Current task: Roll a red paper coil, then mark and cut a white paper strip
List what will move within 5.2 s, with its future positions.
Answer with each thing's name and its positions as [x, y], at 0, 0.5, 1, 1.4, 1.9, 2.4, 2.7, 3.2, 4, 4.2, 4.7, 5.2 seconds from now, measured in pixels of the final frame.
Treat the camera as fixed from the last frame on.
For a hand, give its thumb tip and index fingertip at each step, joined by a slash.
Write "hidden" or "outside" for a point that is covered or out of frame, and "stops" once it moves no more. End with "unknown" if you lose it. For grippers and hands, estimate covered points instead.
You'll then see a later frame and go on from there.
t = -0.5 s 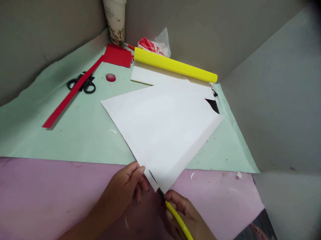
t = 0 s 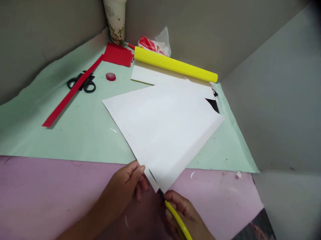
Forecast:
right hand: [165, 210]/[162, 208] [162, 212]/[161, 209] [163, 209]/[161, 207] [164, 211]/[162, 209] [165, 216]/[163, 213] [164, 214]/[161, 214] [163, 213]/[163, 214] [164, 212]/[162, 211] [167, 215]/[165, 215] [166, 214]/[164, 216] [165, 218]/[160, 213] [165, 214]/[160, 210]

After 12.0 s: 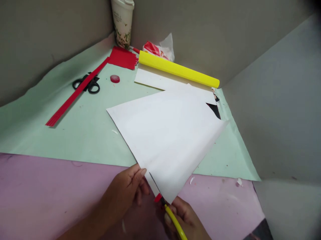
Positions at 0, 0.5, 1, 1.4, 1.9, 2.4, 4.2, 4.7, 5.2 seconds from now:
white paper sheet with red underside: [167, 135] [168, 138] [169, 137] [169, 137] [169, 139] [170, 140] [172, 140] stops
right hand: [164, 211]/[157, 215] [164, 214]/[159, 216] [165, 215]/[163, 220] [163, 217]/[161, 220] [160, 218]/[160, 222] [162, 223]/[164, 222] [166, 219]/[167, 221] [164, 218]/[166, 223] [168, 217]/[165, 221]

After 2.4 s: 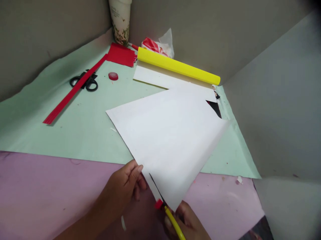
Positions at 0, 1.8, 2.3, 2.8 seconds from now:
right hand: [161, 220]/[162, 219] [165, 216]/[166, 218] [162, 215]/[165, 220] [167, 215]/[164, 218]

